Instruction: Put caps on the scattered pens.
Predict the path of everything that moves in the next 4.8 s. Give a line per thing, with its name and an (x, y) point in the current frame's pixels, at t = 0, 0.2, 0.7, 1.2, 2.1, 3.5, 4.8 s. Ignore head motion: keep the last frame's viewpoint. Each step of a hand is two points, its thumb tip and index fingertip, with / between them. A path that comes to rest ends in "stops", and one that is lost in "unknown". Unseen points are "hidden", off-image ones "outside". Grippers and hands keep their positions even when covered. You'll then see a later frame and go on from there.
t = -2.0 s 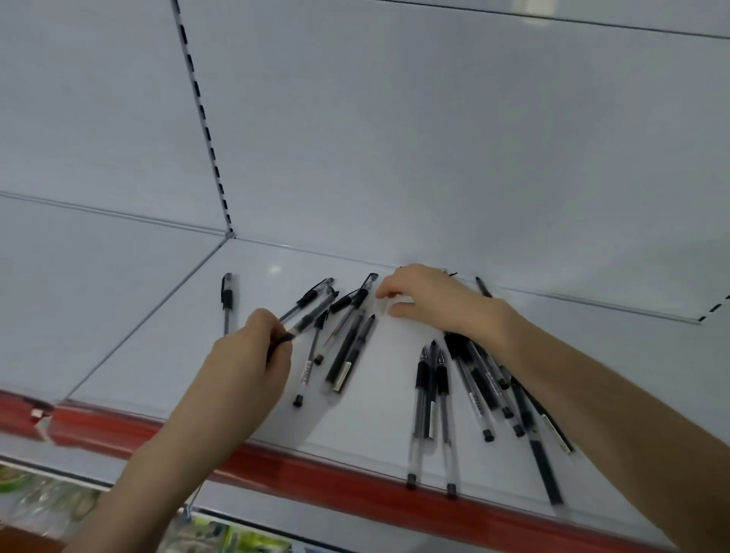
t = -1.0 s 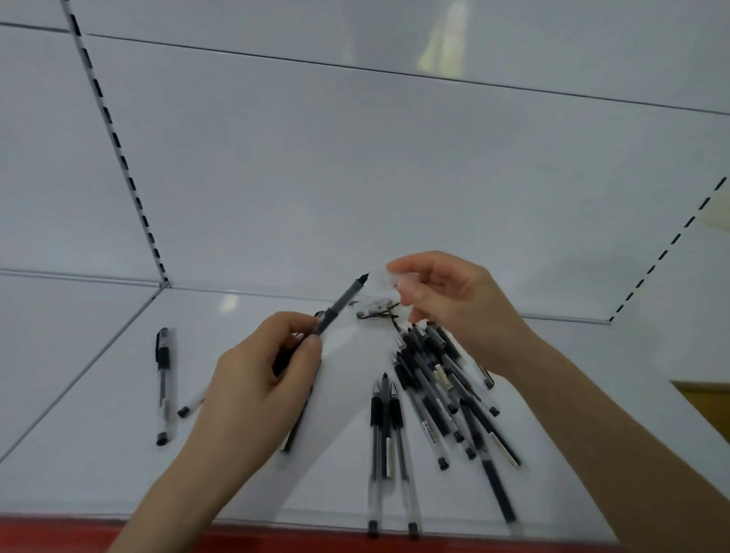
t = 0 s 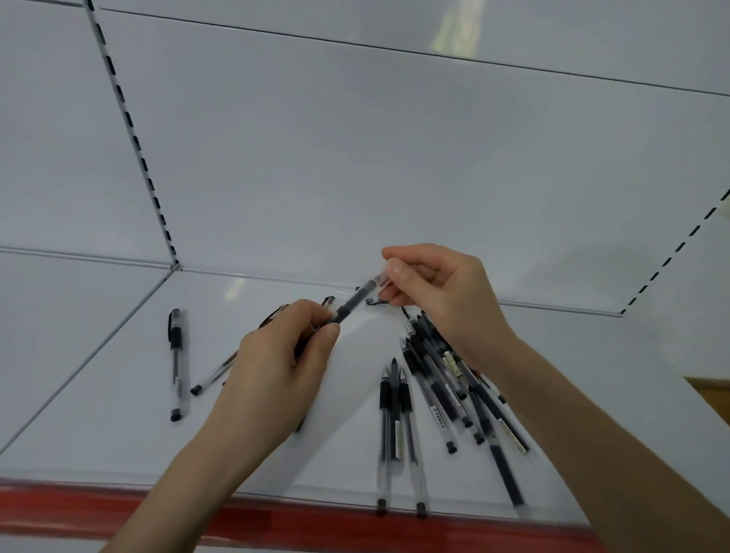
dark rollerball pen: (336, 317) (337, 323) (271, 373) (267, 380) (258, 391) stops
clear pen cap: (380, 279) (374, 280) (297, 348) (301, 349) (309, 349) hidden hidden
dark rollerball pen: (396, 408) (396, 408) (396, 408) (396, 408) (392, 409) (381, 312) (275, 384)
clear pen cap: hidden hidden hidden (352, 311) (429, 294) (454, 254) (297, 355)
clear gel pen with black grip: (384, 439) (384, 439) (384, 439) (384, 439) (362, 463) (357, 433) (357, 433)
left hand: (335, 322)/(343, 335) (335, 328)/(331, 345) (273, 364)/(261, 367) (330, 374)/(311, 376) (407, 427)/(374, 420) (375, 332)/(375, 319) (267, 378)/(248, 377)
right hand: (388, 266)/(376, 252) (383, 263)/(370, 255) (381, 294)/(375, 296) (351, 306)/(354, 302) (428, 280)/(427, 290) (439, 251)/(453, 270) (407, 300)/(402, 301)

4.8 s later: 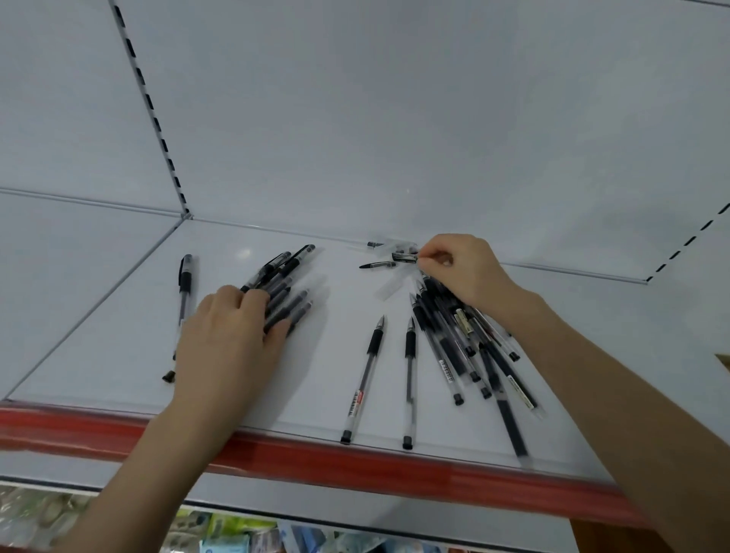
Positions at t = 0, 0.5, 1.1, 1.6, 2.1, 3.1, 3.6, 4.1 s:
clear gel pen with black grip: (364, 380) (348, 360) (382, 129) (442, 91) (420, 125) (316, 343) stops
pen cap with black clip: (378, 266) (375, 264) (481, 70) (511, 57) (474, 106) (350, 300) stops
clear gel pen with black grip: (409, 383) (409, 383) (409, 383) (409, 383) (409, 383) (409, 381) (355, 295) (334, 233)
pen cap with black clip: hidden hidden hidden hidden hidden (405, 258) (405, 258) (383, 250)
left hand: (276, 325)/(257, 323) (353, 343)/(333, 350) (371, 158)/(388, 158) (411, 132)/(433, 126) (398, 156)/(420, 159) (442, 375)/(392, 363) (348, 300)/(336, 311) (327, 242)/(334, 240)
right hand: (421, 256)/(415, 256) (378, 260)/(376, 260) (493, 80)/(478, 66) (516, 61)/(512, 41) (474, 113)/(470, 95) (443, 272)/(438, 272) (413, 236)/(408, 244) (387, 243)/(393, 250)

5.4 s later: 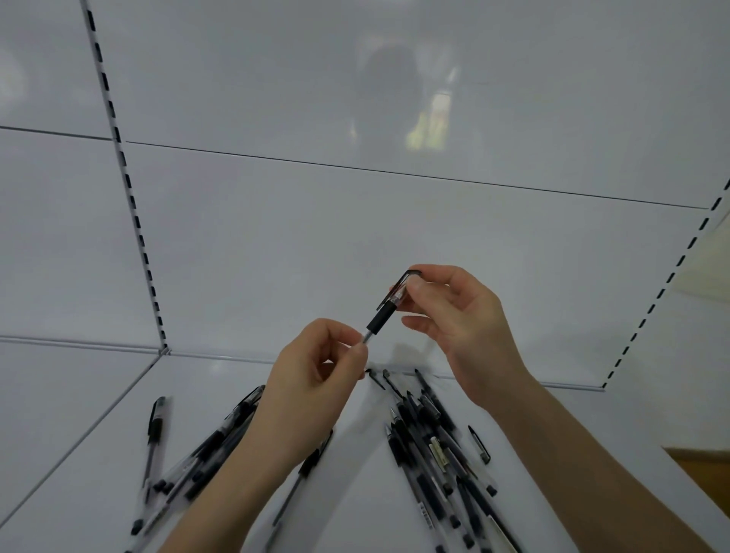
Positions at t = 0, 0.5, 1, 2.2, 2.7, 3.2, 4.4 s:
clear gel pen with black grip: (365, 340) (353, 358) (263, 438) hidden hidden hidden hidden
pen cap with black clip: (398, 288) (390, 311) (302, 392) hidden hidden hidden hidden
clear gel pen with black grip: (414, 490) (414, 490) (414, 490) (321, 421) (329, 415) (369, 387) (303, 410)
pen cap with black clip: hidden (392, 386) (392, 386) (391, 382) (394, 360) (400, 313) (342, 371)
left hand: (359, 344)/(365, 347) (360, 350)/(368, 361) (274, 417)/(270, 421) (324, 427)/(334, 416) (330, 423)/(342, 411) (361, 397)/(381, 391) (300, 412)/(304, 419)
right hand: (409, 280)/(405, 272) (397, 301)/(394, 296) (400, 398)/(408, 404) (388, 361)/(390, 362) (390, 339)/(391, 343) (415, 292)/(412, 295) (390, 378)/(389, 378)

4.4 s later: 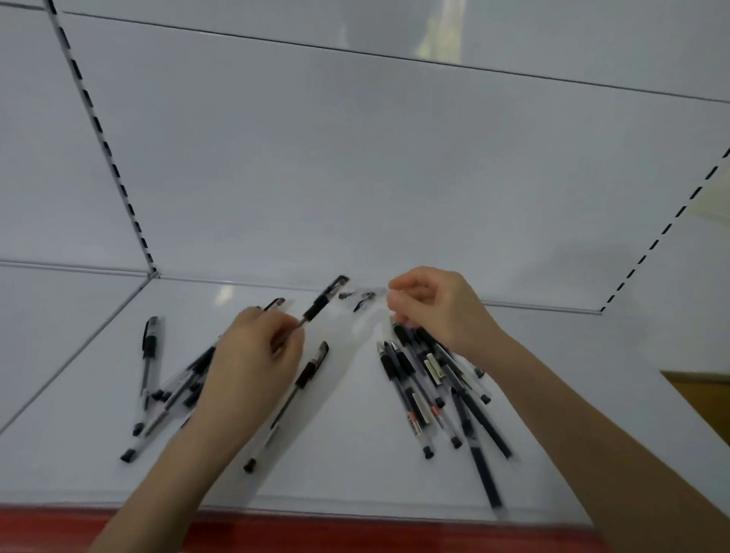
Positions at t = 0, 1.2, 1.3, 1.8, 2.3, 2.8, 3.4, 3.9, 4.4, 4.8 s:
clear gel pen with black grip: (405, 401) (304, 300) (298, 302) (297, 305) (336, 293) (351, 294) (346, 298) (337, 310) (244, 361) hidden
pen cap with black clip: (364, 301) (364, 301) (364, 301) (365, 302) (398, 199) (406, 217) (380, 229) (370, 265) (278, 333) hidden
dark rollerball pen: hidden (405, 387) (405, 387) (405, 387) (405, 387) (405, 387) (405, 387) (405, 387) (405, 391) (379, 352)
left hand: (294, 326)/(298, 333) (299, 321)/(314, 302) (291, 323)/(304, 302) (286, 329)/(297, 304) (325, 309)/(335, 307) (338, 313)/(347, 307) (337, 312)/(346, 308) (330, 321)/(338, 325) (253, 364)/(247, 361) (307, 352)/(310, 360)
right hand: (386, 293)/(385, 294) (373, 281)/(369, 279) (364, 290)/(363, 284) (367, 304)/(383, 305) (412, 209)/(399, 207) (400, 230)/(385, 220) (398, 219)/(386, 210) (381, 240)/(370, 230) (393, 377)/(411, 380) (376, 351)/(383, 366)

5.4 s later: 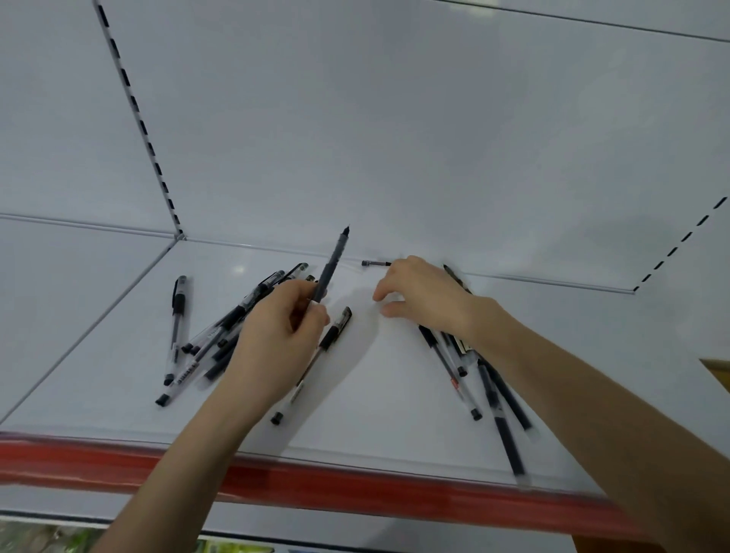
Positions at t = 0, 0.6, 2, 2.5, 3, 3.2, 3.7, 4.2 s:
dark rollerball pen: (326, 276) (353, 245) (378, 273) (284, 340) hidden hidden hidden hidden
clear pen cap: (384, 300) (437, 206) (413, 233) hidden hidden hidden hidden hidden
clear gel pen with black grip: (448, 368) (448, 368) (448, 368) (450, 365) (368, 289) (317, 283) (311, 274) (383, 231)
pen cap with black clip: (376, 263) (376, 263) (376, 263) (376, 263) (376, 263) (376, 263) (375, 243) (430, 147)
left hand: (322, 302)/(336, 297) (344, 271)/(359, 273) (367, 284)/(381, 297) (284, 330)/(275, 324) (370, 313)/(375, 305) (318, 308)/(332, 300) (314, 297)/(327, 295) (367, 254)/(384, 257)
right hand: (381, 304)/(373, 293) (435, 200)/(425, 173) (424, 212)/(410, 210) (421, 343)/(447, 343) (374, 260)/(368, 262) (382, 244)/(374, 243) (376, 240)/(374, 241) (443, 139)/(442, 121)

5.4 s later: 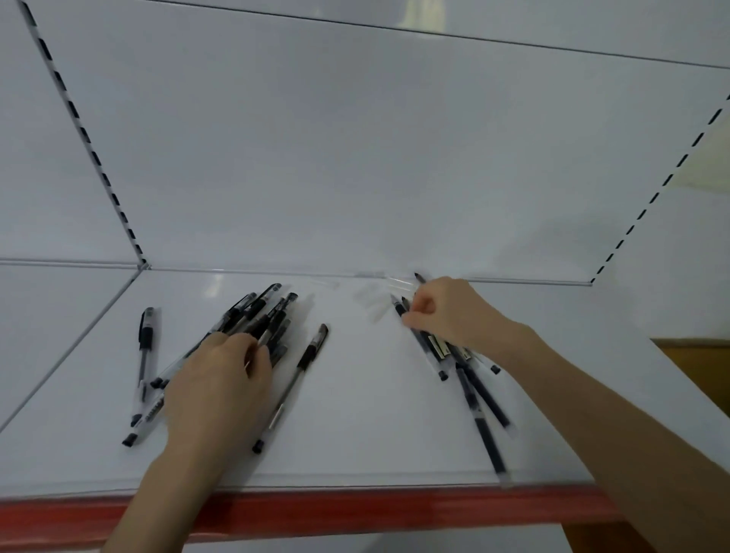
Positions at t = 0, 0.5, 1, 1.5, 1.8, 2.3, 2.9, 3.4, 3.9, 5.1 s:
clear gel pen with black grip: (420, 339) (371, 306) (312, 304) (329, 307) (336, 304) (362, 288) (350, 309) (363, 307) (379, 291) (254, 342)
clear pen cap: hidden hidden hidden hidden (424, 287) (417, 234) hidden hidden hidden hidden
pen cap with black clip: hidden hidden hidden hidden hidden hidden (430, 301) (431, 256) (413, 227) (277, 301)
left hand: (258, 343)/(258, 355) (356, 330)/(350, 313) (314, 317)/(330, 314) (324, 321)/(336, 318) (329, 319)/(341, 314) (355, 308)/(372, 300) (343, 325)/(355, 318) (353, 324)/(369, 317) (364, 308)/(386, 308) (260, 337)/(246, 331)
right hand: (405, 318)/(418, 324) (366, 305)/(367, 306) (423, 266)/(416, 269) (420, 285)/(436, 290) (422, 279)/(424, 287) (416, 220)/(406, 213) (425, 296)/(429, 294) (425, 245)/(428, 236) (417, 203)/(416, 193) (395, 340)/(405, 339)

